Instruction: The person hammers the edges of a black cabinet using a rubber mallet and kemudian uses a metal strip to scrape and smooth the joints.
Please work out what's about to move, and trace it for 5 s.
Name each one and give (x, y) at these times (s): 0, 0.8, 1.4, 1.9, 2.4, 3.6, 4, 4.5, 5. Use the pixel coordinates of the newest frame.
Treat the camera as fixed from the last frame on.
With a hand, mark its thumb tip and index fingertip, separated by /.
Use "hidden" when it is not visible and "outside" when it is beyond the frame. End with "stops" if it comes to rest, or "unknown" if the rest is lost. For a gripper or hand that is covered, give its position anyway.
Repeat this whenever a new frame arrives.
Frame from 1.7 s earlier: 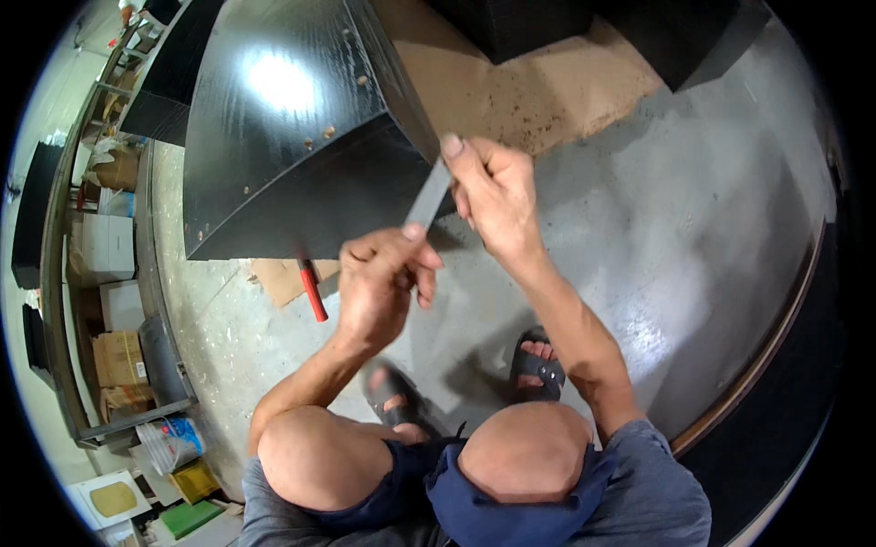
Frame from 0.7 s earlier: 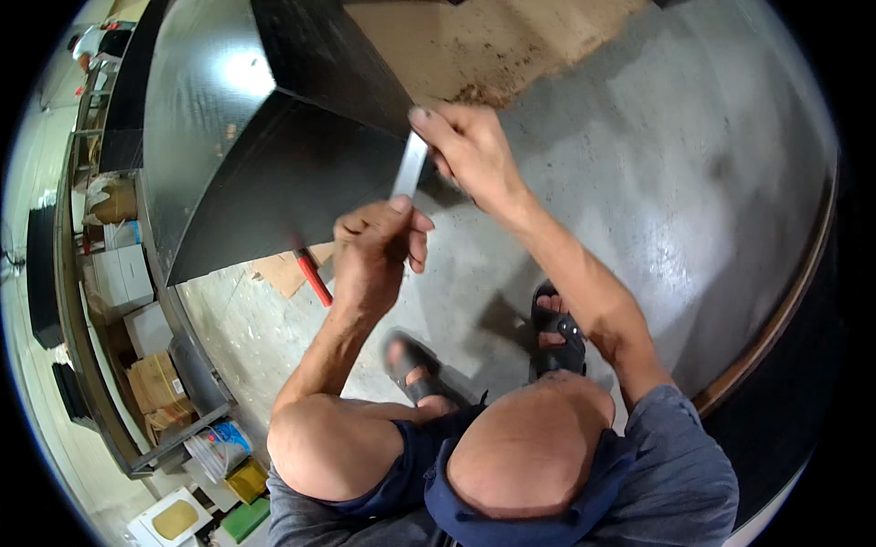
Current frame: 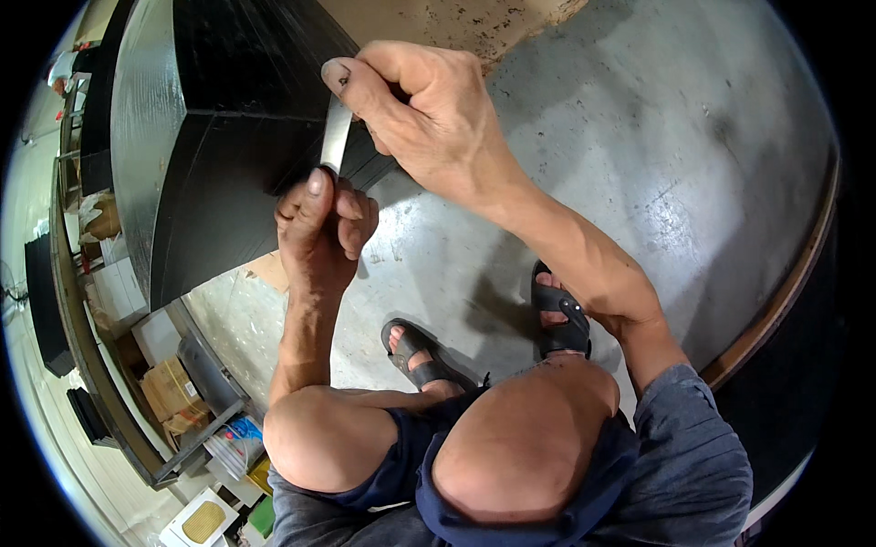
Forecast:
thin metal utility blade: (334, 137) (382, 231) (388, 242) (387, 245) (391, 241) (410, 238) (409, 243) (289, 179) (249, 144)
left hand: (324, 180)/(359, 219) (377, 247)/(387, 255) (384, 248)/(394, 268) (381, 255)/(389, 273) (385, 255)/(393, 274) (407, 246)/(415, 267) (400, 250)/(410, 272) (289, 236)/(351, 267) (260, 217)/(335, 245)
right hand: (350, 73)/(397, 121) (409, 306)/(368, 248) (365, 153)/(336, 91) (433, 133)/(420, 137) (426, 153)/(427, 118) (279, 142)/(257, 59) (302, 25)/(300, 49) (235, 55)/(306, 130) (198, 22)/(303, 91)

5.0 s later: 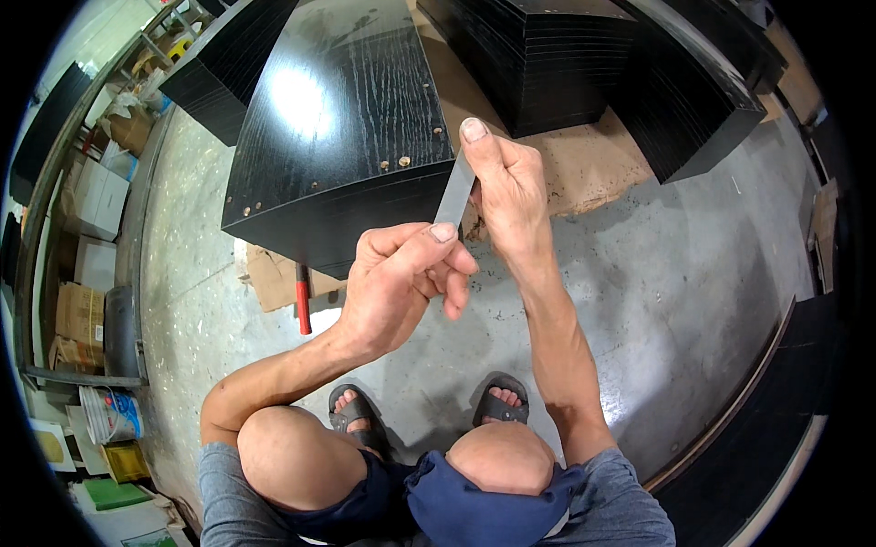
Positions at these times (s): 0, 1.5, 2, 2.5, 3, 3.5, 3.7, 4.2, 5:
thin metal utility blade: (454, 194) (442, 309) (397, 325) (367, 327) (363, 341) (340, 308) (326, 294) (252, 281) (303, 302)
left hand: (444, 230)/(467, 268) (427, 328)/(431, 341) (389, 346)/(390, 364) (357, 345)/(362, 365) (343, 338)/(346, 357) (317, 302)/(324, 315) (312, 288)/(319, 305) (245, 274)/(259, 284) (295, 290)/(310, 305)
right hand: (476, 119)/(477, 189) (436, 180)/(423, 146) (463, 292)/(457, 288) (385, 304)/(386, 312) (383, 334)/(390, 341) (364, 314)/(368, 326) (346, 303)/(351, 318) (296, 300)/(286, 274) (274, 235)/(257, 218)

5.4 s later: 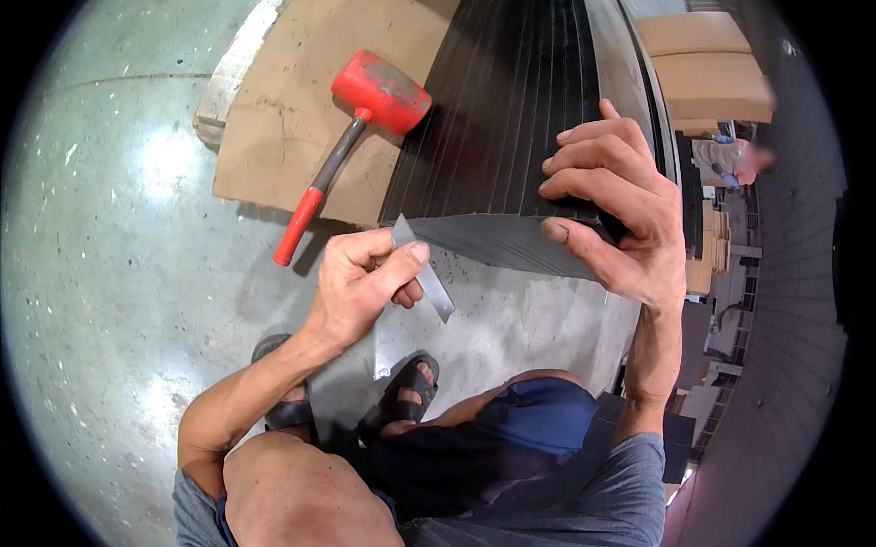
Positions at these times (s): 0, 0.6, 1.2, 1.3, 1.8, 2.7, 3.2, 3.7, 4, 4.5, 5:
thin metal utility blade: (423, 269) (426, 272) (384, 298) (374, 308) (354, 320) (466, 131) (525, 318) (554, 257) (545, 243) (521, 222) (527, 226)
left hand: (421, 249)/(417, 277) (424, 251)/(425, 276) (384, 282)/(376, 306) (375, 295)/(367, 316) (352, 309)/(339, 323) (478, 146)/(462, 165) (554, 293)/(545, 283) (563, 267)/(546, 274) (554, 266)/(535, 269) (542, 235)/(513, 205) (551, 231)/(518, 186)
right hand: (557, 229)/(561, 197) (548, 227)/(556, 181) (487, 307)/(487, 302) (496, 302)/(494, 301) (551, 310)/(545, 311) (657, 251)/(647, 234) (635, 278)/(625, 263) (626, 268)/(608, 262) (625, 274)/(627, 252) (599, 285)/(616, 253) (602, 283)/(606, 271)

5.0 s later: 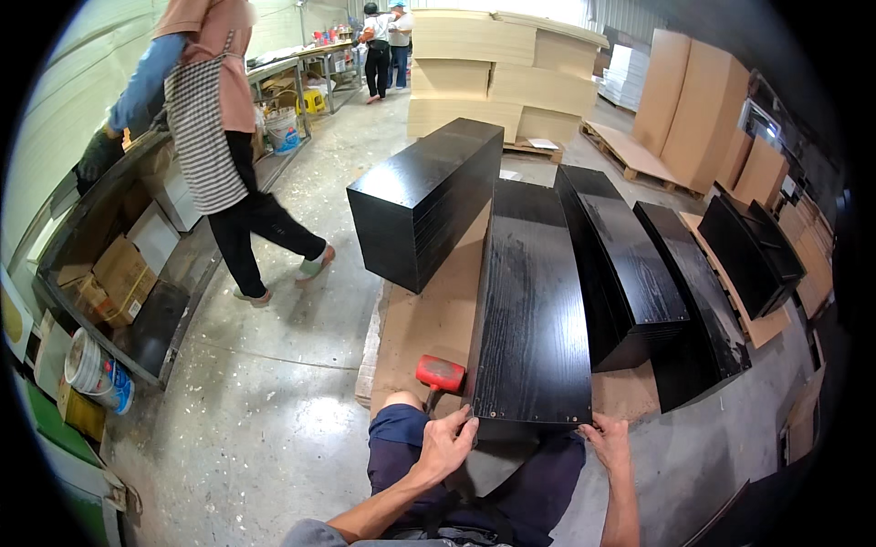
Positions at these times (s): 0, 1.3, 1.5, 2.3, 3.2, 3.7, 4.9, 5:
left hand: (474, 421)/(468, 407) (478, 417)/(468, 425) (478, 416)/(460, 433) (480, 416)/(474, 409) (477, 414)/(460, 426) stops
right hand: (582, 428)/(587, 420) (582, 427)/(588, 425) (587, 418)/(588, 412) (583, 428)/(589, 417) (581, 431)/(590, 407) (589, 404)/(596, 387) (560, 398)/(572, 374) unknown

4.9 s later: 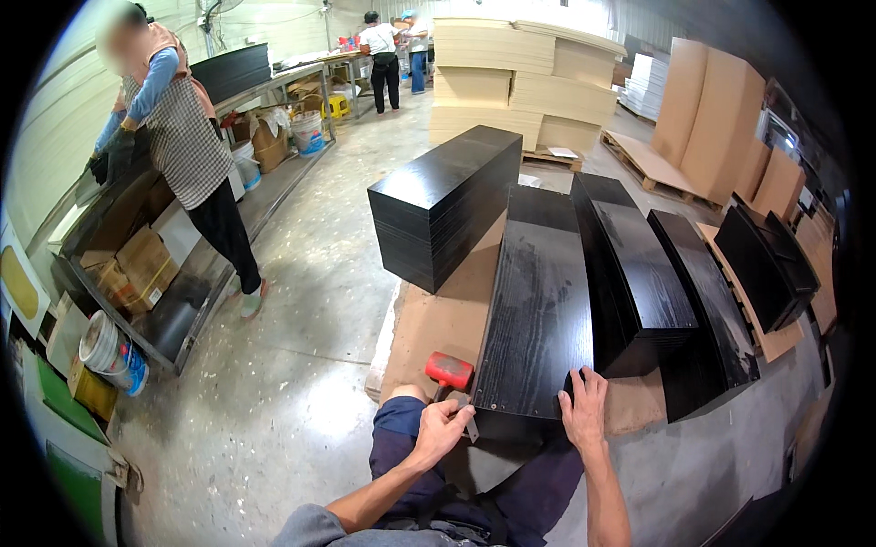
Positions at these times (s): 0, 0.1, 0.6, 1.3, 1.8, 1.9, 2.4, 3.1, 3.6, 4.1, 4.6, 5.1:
thin metal utility blade: (469, 423) (470, 419) (469, 420) (467, 416) (458, 410) (454, 403) (446, 413) (464, 406) (463, 402) (463, 404) (463, 408) (463, 413)
left hand: (470, 408)/(455, 423) (472, 408)/(460, 422) (470, 408)/(458, 423) (470, 406)/(464, 417) (464, 405)/(466, 410) (457, 392)/(463, 400) (440, 401)/(444, 407) (458, 397)/(460, 407) (458, 393)/(462, 405) (461, 396)/(464, 406) (460, 400)/(461, 411) (460, 406)/(458, 420)

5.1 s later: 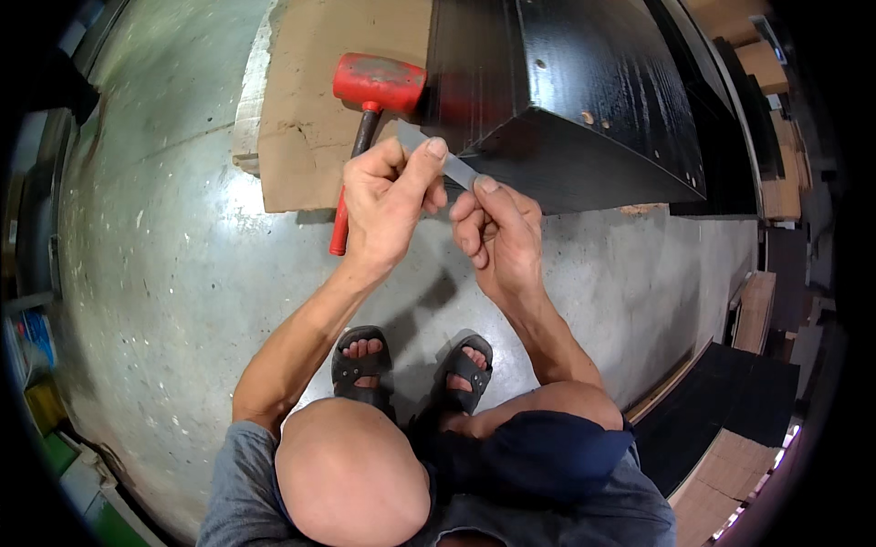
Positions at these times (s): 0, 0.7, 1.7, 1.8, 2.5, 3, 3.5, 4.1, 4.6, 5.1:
thin metal utility blade: (442, 157) (444, 150) (410, 205) (409, 199) (491, 109) (471, 108) (445, 135) (427, 172) (417, 185) (415, 196)
left hand: (437, 141)/(433, 175) (444, 136)/(431, 174) (407, 204)/(408, 223) (407, 188)/(408, 209) (498, 96)/(498, 138) (472, 97)/(469, 151) (455, 123)/(454, 166) (433, 161)/(429, 195) (421, 176)/(415, 206) (415, 191)/(412, 215)
right hand: (493, 175)/(461, 216) (494, 176)/(466, 220) (436, 214)/(427, 237) (442, 207)/(431, 235) (566, 156)/(523, 219) (544, 147)/(504, 205) (507, 160)/(477, 211) (464, 184)/(448, 217) (443, 197)/(430, 227) (437, 200)/(427, 225)

